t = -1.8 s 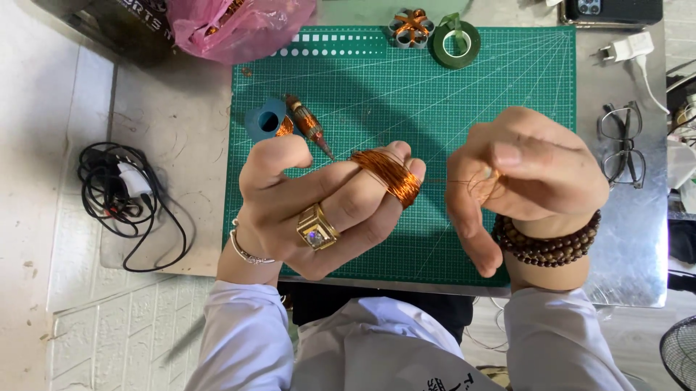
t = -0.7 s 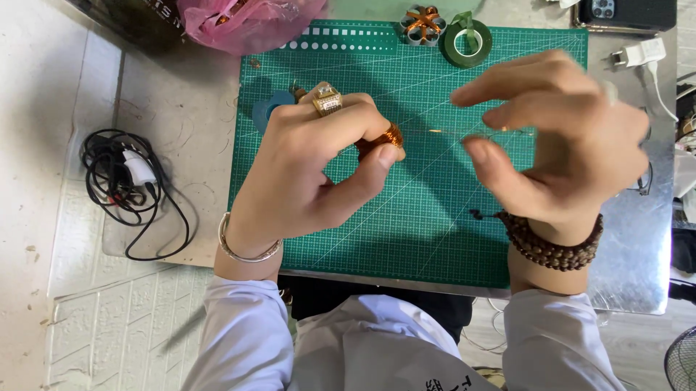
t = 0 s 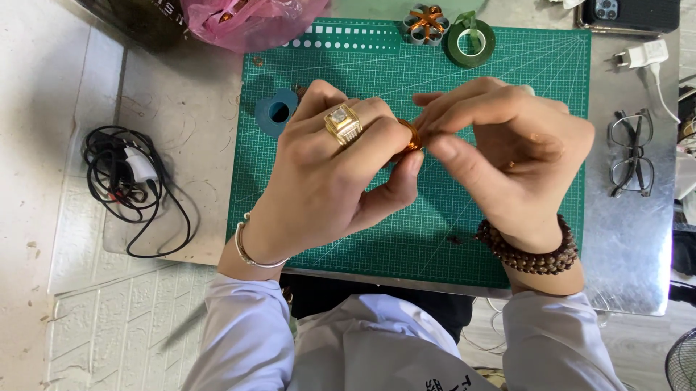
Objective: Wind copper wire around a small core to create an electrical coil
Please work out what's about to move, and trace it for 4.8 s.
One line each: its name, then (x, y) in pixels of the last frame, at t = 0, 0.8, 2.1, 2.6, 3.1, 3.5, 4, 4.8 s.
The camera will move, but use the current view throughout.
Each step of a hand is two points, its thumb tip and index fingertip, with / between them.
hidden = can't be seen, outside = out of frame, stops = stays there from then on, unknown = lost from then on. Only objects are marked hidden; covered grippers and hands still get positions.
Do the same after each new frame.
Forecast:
copper wire coil: (409, 137) (393, 144) (383, 141) (406, 117) (422, 156) (420, 151) (417, 157) (407, 166)
left hand: (416, 144)/(394, 153) (391, 151)/(392, 180) (422, 157)/(367, 166) (438, 186)/(399, 141) (445, 180)/(408, 174) (449, 175)/(406, 163) (443, 183)/(404, 171) (429, 184)/(385, 192)
right hand: (435, 146)/(438, 132) (461, 136)/(455, 130) (461, 169)/(452, 153) (455, 184)/(446, 179) (469, 166)/(462, 149) (560, 125)/(460, 147) (484, 171)/(469, 157) (476, 176)/(478, 161)

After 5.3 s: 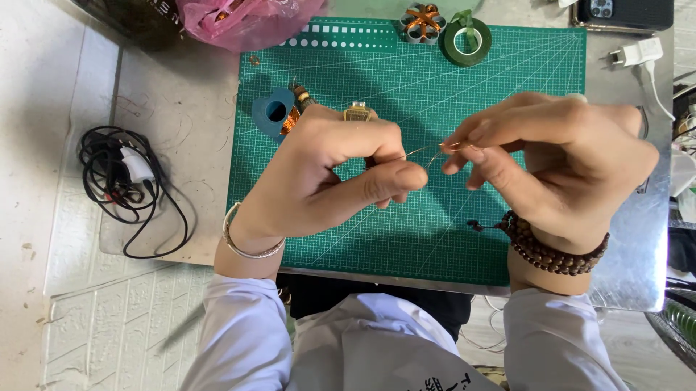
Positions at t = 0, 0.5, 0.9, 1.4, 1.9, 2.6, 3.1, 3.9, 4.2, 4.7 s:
copper wire coil: (400, 159) (401, 142) (402, 122) (376, 126) (397, 82) (414, 100) (420, 109) (421, 105) (417, 114) (412, 141)
left hand: (419, 180)/(386, 201) (407, 145)/(389, 181) (415, 135)/(394, 151) (357, 153)/(416, 140) (389, 125)/(424, 93) (436, 130)/(414, 119) (436, 134)/(417, 126) (432, 112)/(422, 117) (419, 115)/(390, 144) (423, 151)/(395, 183)
right hand: (469, 148)/(477, 146) (466, 132)/(473, 137) (500, 138)/(505, 127) (462, 132)/(470, 132) (416, 157)/(418, 156) (451, 164)/(438, 152) (445, 162)/(446, 156) (449, 130)/(455, 142) (471, 105)/(460, 112) (446, 144)/(445, 142)

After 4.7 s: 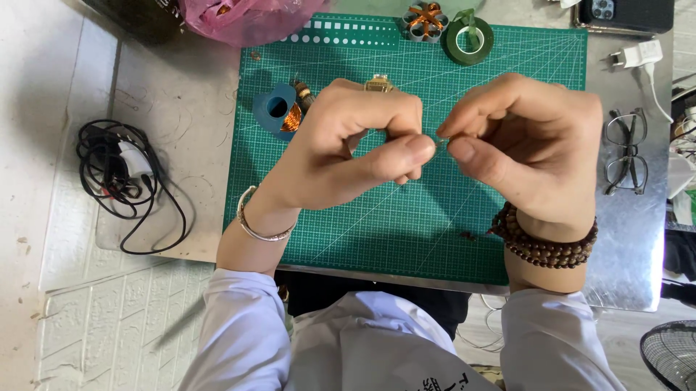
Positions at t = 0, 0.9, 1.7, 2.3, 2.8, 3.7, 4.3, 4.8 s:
copper wire coil: (418, 133) (422, 143) (415, 138) (403, 136) (361, 15) (370, 221) (276, 197) (314, 156)
left hand: (431, 140)/(400, 174) (445, 150)/(404, 175) (431, 143)/(386, 168) (400, 133)/(386, 174) (355, 55)/(371, 6) (363, 237)/(389, 225) (240, 211)/(263, 200) (349, 181)/(327, 158)
right hand: (451, 137)/(451, 134) (453, 155)/(462, 128) (443, 162)/(443, 163) (483, 145)/(490, 143) (428, 96)/(415, 57) (416, 230)/(415, 238) (430, 219)/(428, 232) (440, 253)/(435, 264)

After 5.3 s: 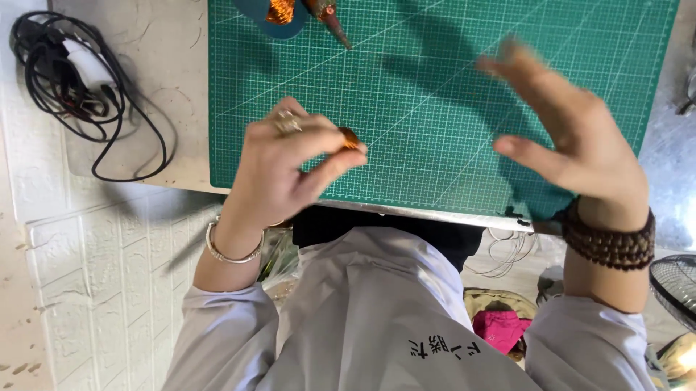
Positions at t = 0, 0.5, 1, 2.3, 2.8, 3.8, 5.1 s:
copper wire coil: (349, 139) (370, 191) (406, 135) (421, 223) (426, 233) (438, 216) (422, 232)
left hand: (364, 150)/(354, 155) (383, 215)/(364, 204) (398, 154)/(409, 143) (407, 230)/(411, 237) (433, 250)/(412, 241) (461, 226)/(443, 225) (428, 204)/(409, 243)
right hand: (497, 143)/(508, 53) (412, 175)/(403, 169) (421, 172)/(421, 173) (452, 246)/(461, 237) (458, 248)/(468, 234) (464, 229)/(472, 208) (477, 238)/(482, 244)

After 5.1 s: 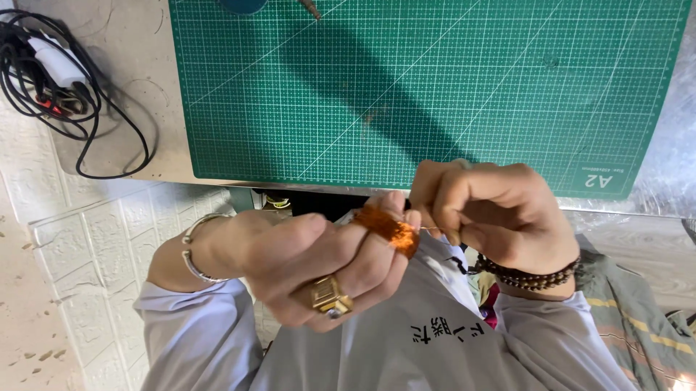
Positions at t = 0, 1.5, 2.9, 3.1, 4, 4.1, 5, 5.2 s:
copper wire coil: (389, 229) (384, 241) (393, 262) (394, 260) (394, 227) (398, 226) (416, 191) (415, 180)
left hand: (389, 201)/(371, 244) (395, 272)/(364, 236) (408, 263)/(396, 269) (401, 272)/(392, 259) (414, 206)/(395, 235) (414, 200)/(397, 233) (412, 196)/(404, 205) (412, 193)/(410, 202)
right hand: (457, 231)/(459, 240) (451, 247)/(463, 224) (424, 260)/(432, 246) (431, 253)/(430, 240) (424, 217)/(426, 214) (425, 213)/(426, 212) (439, 206)/(439, 198) (448, 199)/(445, 196)

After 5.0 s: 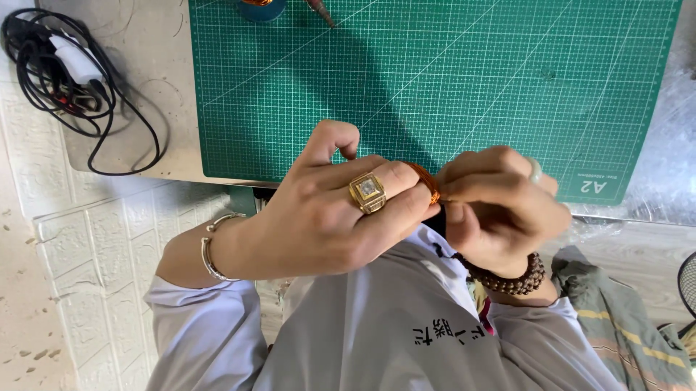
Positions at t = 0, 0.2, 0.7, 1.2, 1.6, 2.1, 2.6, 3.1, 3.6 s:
copper wire coil: (426, 184) (426, 173) (422, 211) (406, 212) (406, 204) (405, 204) (379, 187) (387, 198) (387, 182)
left hand: (423, 186)/(416, 195) (425, 182)/(422, 191) (419, 216)/(411, 218) (432, 238)/(379, 202) (416, 205)/(388, 223) (417, 223)/(400, 220) (366, 194)/(356, 223) (396, 213)/(375, 222) (396, 195)/(367, 224)
right hand: (447, 198)/(446, 192) (456, 192)/(452, 190) (457, 223)/(458, 227) (482, 232)/(482, 204) (437, 230)/(450, 222) (428, 217)/(452, 210) (535, 170)/(538, 157) (419, 213)/(435, 212) (432, 186)/(433, 196)

